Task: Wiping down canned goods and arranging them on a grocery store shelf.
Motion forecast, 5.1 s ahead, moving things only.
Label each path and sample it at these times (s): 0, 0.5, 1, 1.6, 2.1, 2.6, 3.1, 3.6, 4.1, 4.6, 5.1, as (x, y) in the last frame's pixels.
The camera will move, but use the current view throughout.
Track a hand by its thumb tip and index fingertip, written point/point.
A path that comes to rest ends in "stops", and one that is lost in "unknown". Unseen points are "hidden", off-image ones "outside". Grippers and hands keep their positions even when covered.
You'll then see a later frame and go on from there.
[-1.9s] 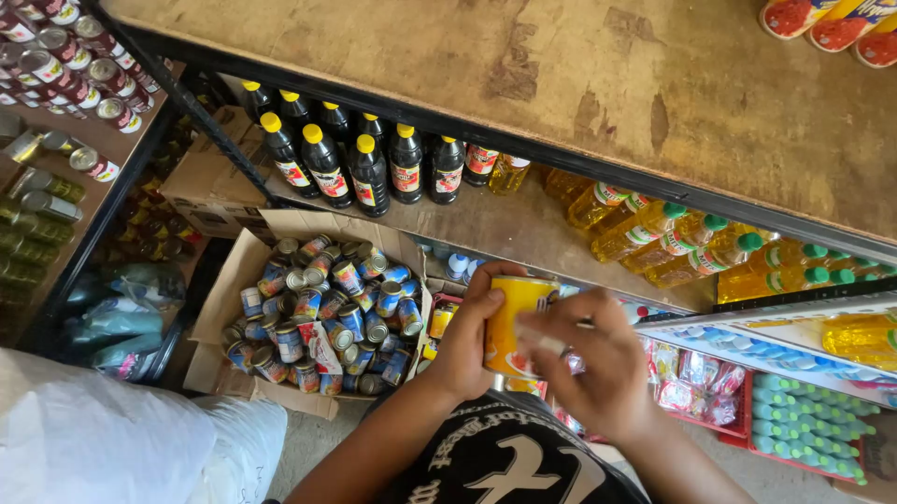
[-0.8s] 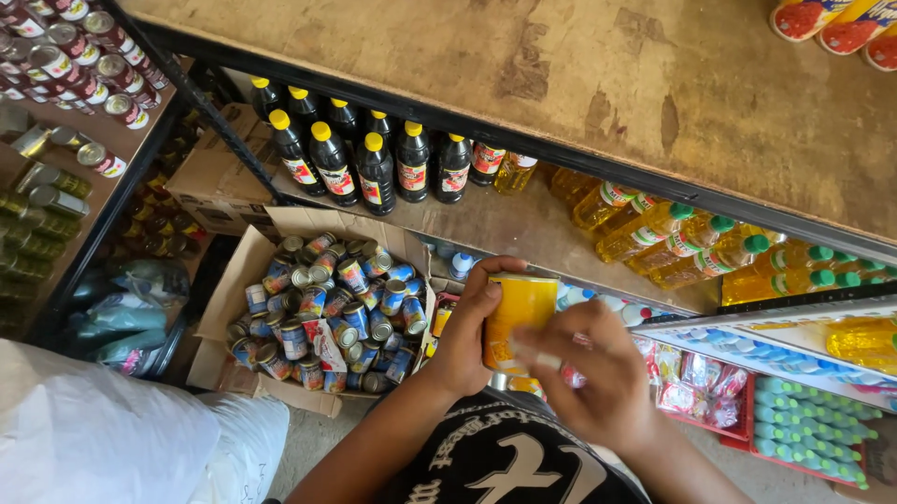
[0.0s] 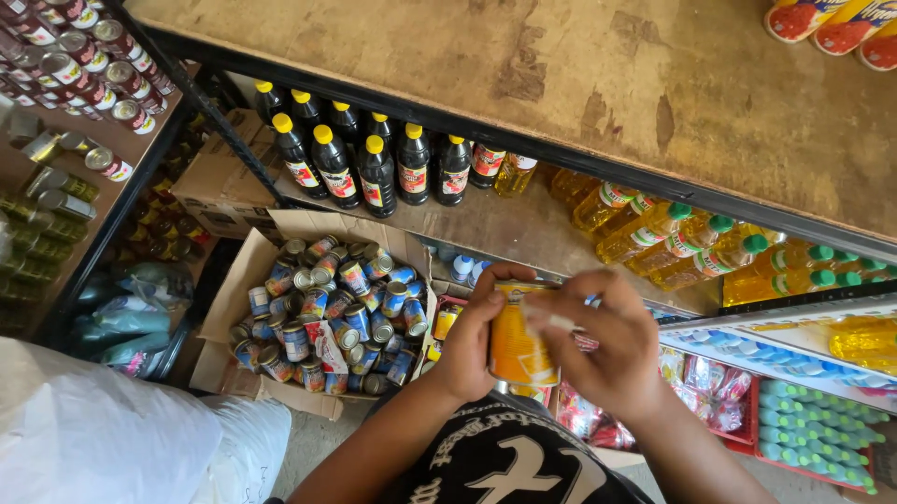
yellow Argentina corned beef can: (521, 333) (530, 331) (527, 328) (523, 331) (514, 330) (521, 333) (518, 329) (511, 324) (505, 317) (502, 323) (496, 316)
small white wiping cloth: (552, 321) (553, 347) (552, 353) (555, 310) (545, 324) (562, 329) (547, 349) (533, 358) (529, 371) (515, 388) (510, 380)
left hand: (501, 302)/(529, 276) (510, 305)/(535, 274) (509, 296)/(532, 268) (513, 316)/(517, 268) (493, 293)/(524, 274) (515, 315)/(531, 275) (508, 302)/(522, 269) (491, 304)/(515, 270) (493, 297)/(500, 258) (482, 299)/(504, 272) (476, 298)/(497, 260)
right hand: (543, 326)/(532, 300) (545, 350)/(539, 324) (543, 355)/(535, 333) (542, 315)/(539, 292) (528, 324)/(527, 302) (542, 333)/(544, 308) (532, 346)/(529, 327) (527, 365)/(517, 338) (511, 372)/(507, 350) (494, 385)/(489, 366) (492, 380)/(487, 354)

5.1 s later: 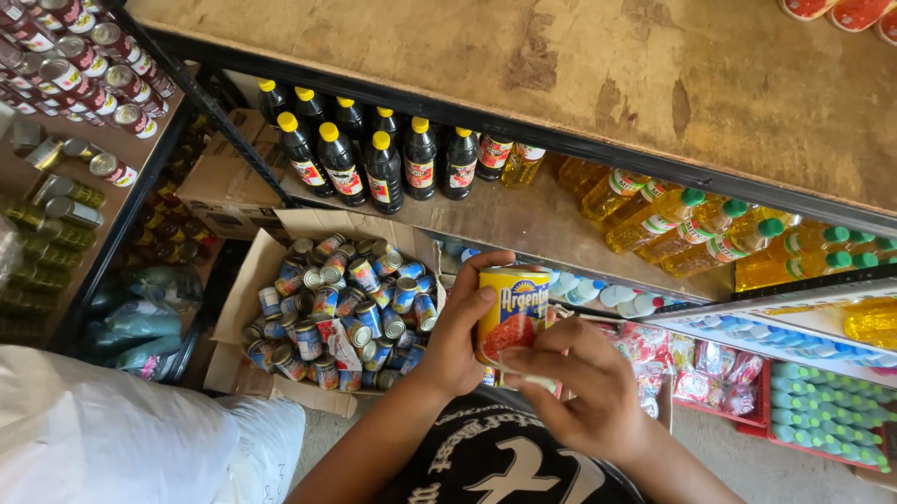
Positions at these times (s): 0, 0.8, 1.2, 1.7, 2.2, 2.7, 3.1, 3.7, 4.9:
yellow Argentina corned beef can: (512, 315) (538, 336) (542, 323) (551, 317) (549, 312) (544, 314) (557, 322) (539, 315) (536, 292)
small white wiping cloth: (531, 381) (581, 308) (574, 329) (585, 351) (582, 362) (575, 374) (599, 298) (579, 330) (554, 351)
left hand: (491, 297)/(511, 257) (518, 309)/(546, 276) (536, 301)/(545, 264) (532, 280)/(563, 262) (531, 285)/(554, 254) (527, 290)/(546, 258) (539, 305)/(561, 263) (536, 299)/(540, 250) (525, 280)/(534, 238)
right hand: (512, 381)/(506, 355) (563, 307)/(568, 289) (566, 331)/(558, 310) (576, 352)/(564, 329) (565, 360)/(560, 339) (557, 375)/(554, 353) (577, 305)/(582, 282) (562, 335)/(560, 307) (545, 357)/(533, 335)

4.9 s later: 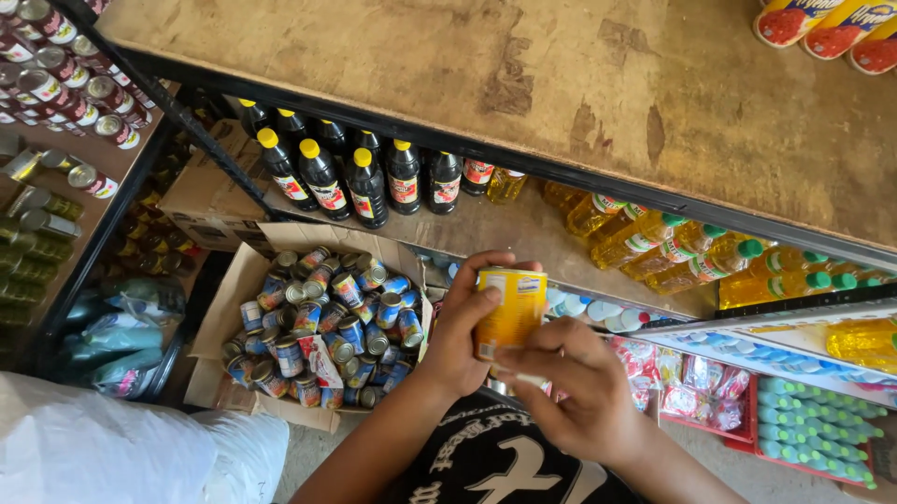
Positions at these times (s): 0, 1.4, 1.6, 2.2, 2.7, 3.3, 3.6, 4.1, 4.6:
yellow Argentina corned beef can: (507, 314) (534, 359) (514, 338) (501, 342) (500, 353) (496, 338) (502, 350) (511, 349) (509, 342)
small white wiping cloth: (521, 375) (565, 329) (530, 389) (524, 397) (514, 403) (520, 399) (540, 340) (553, 324) (545, 315)
left hand: (496, 302)/(507, 259) (518, 328)/(531, 305) (500, 313)/(513, 293) (495, 332)/(502, 294) (468, 316)/(501, 295) (485, 320)/(492, 283) (489, 319)/(508, 285) (498, 324)/(513, 284) (482, 327)/(508, 281)
right hand: (514, 381)/(500, 359) (550, 332)/(550, 312) (521, 385)/(511, 365) (502, 399)/(500, 376) (495, 398)/(490, 377) (506, 377)/(500, 358) (517, 331)/(521, 315) (533, 322)/(538, 298) (525, 315)/(528, 293)

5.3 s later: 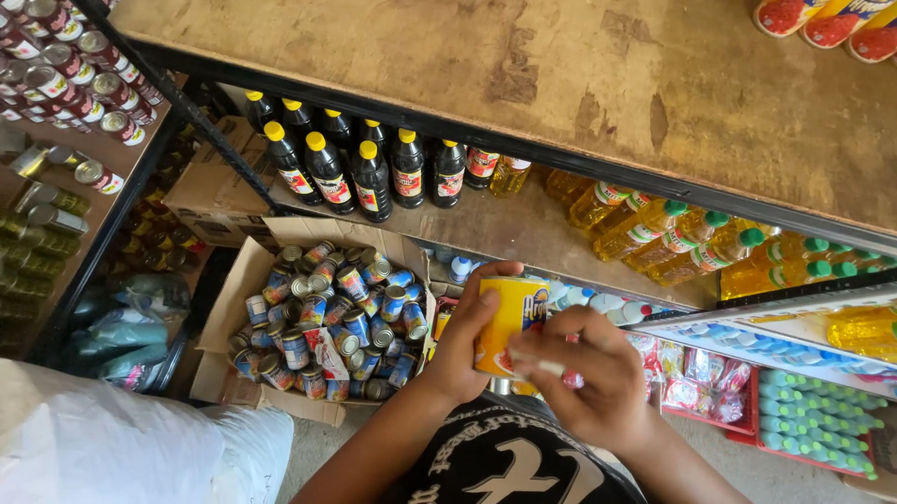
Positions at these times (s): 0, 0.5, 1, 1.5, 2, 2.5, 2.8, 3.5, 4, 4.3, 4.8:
yellow Argentina corned beef can: (510, 325) (515, 319) (519, 328) (518, 333) (525, 328) (513, 320) (503, 314) (512, 317) (511, 317) (523, 317) (510, 292)
small white wiping cloth: (542, 367) (545, 348) (561, 328) (561, 309) (559, 299) (549, 293) (532, 363) (553, 356) (526, 341) (556, 291) (538, 294)
left hand: (492, 298)/(515, 269) (498, 301)/(512, 261) (515, 315)/(517, 264) (502, 304)/(529, 270) (502, 300)/(518, 264) (503, 303)/(513, 261) (482, 286)/(503, 261) (497, 296)/(519, 267) (483, 287)/(514, 265) (503, 286)/(512, 265) (476, 267)/(519, 270)
right hand: (523, 365)/(519, 341) (535, 349)/(523, 326) (541, 330)/(539, 305) (542, 309)/(540, 286) (539, 297)/(537, 277) (529, 300)/(529, 276) (513, 361)/(506, 339) (542, 356)/(528, 331) (550, 350)/(523, 321) (551, 299)/(549, 271) (541, 310)/(544, 288)

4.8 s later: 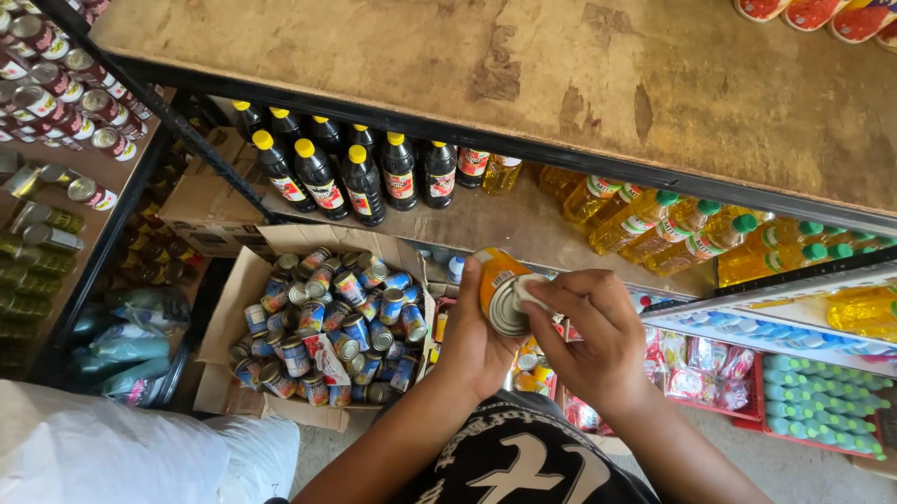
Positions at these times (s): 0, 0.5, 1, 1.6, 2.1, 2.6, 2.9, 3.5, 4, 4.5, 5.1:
yellow Argentina corned beef can: (503, 290) (495, 294) (482, 293) (430, 289) (387, 298) (367, 303) (350, 297) (310, 313) (354, 302) (463, 299) (679, 261)
small white wiping cloth: (528, 290) (512, 293) (484, 301) (409, 329) (372, 323) (357, 301) (313, 319) (382, 300) hidden hidden hidden
left hand: (468, 266)/(511, 267) (464, 268)/(500, 270) (453, 260)/(477, 275) (399, 259)/(421, 274) (354, 265)/(382, 277) (338, 269)/(369, 285) (315, 270)/(352, 283) (269, 291)/(307, 299) (323, 271)/(352, 284) (456, 290)/(456, 254) (697, 294)/(672, 186)
right hand: (532, 306)/(533, 283) (520, 310)/(519, 293) (487, 311)/(487, 303) (411, 337)/(413, 335) (380, 335)/(377, 327) (362, 310)/(364, 304) (317, 331)/(315, 324) (379, 302)/(372, 292) (406, 308)/(406, 296) (469, 337)/(485, 291) (634, 304)/(732, 265)

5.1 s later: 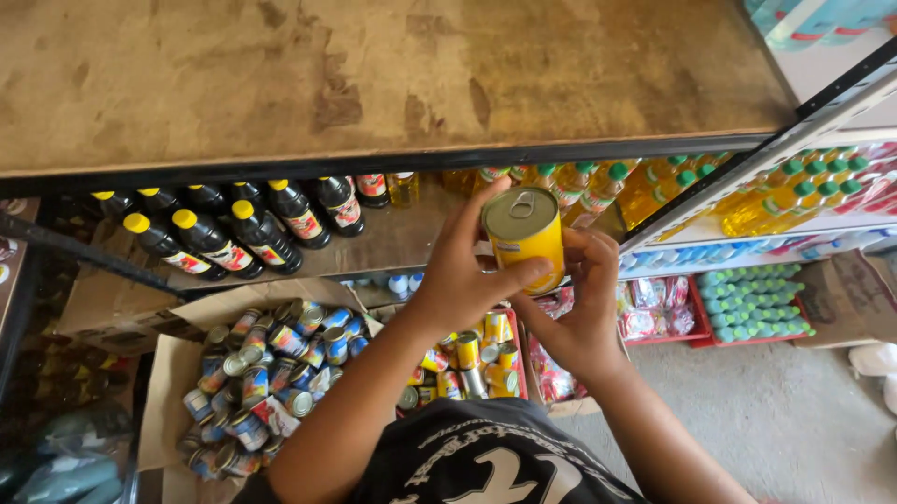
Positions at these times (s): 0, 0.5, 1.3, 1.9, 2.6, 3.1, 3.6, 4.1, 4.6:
yellow Argentina corned beef can: (526, 241) (586, 181) (588, 15) outside outside outside stops
left hand: (542, 267)/(503, 177) (639, 222)/(574, 135) (601, 43)/outside outside outside outside outside outside outside
right hand: (505, 289)/(568, 232) (558, 230)/(631, 165) (573, 63)/(616, 13) (552, 58)/(587, 15) (549, 74)/(563, 51) stops

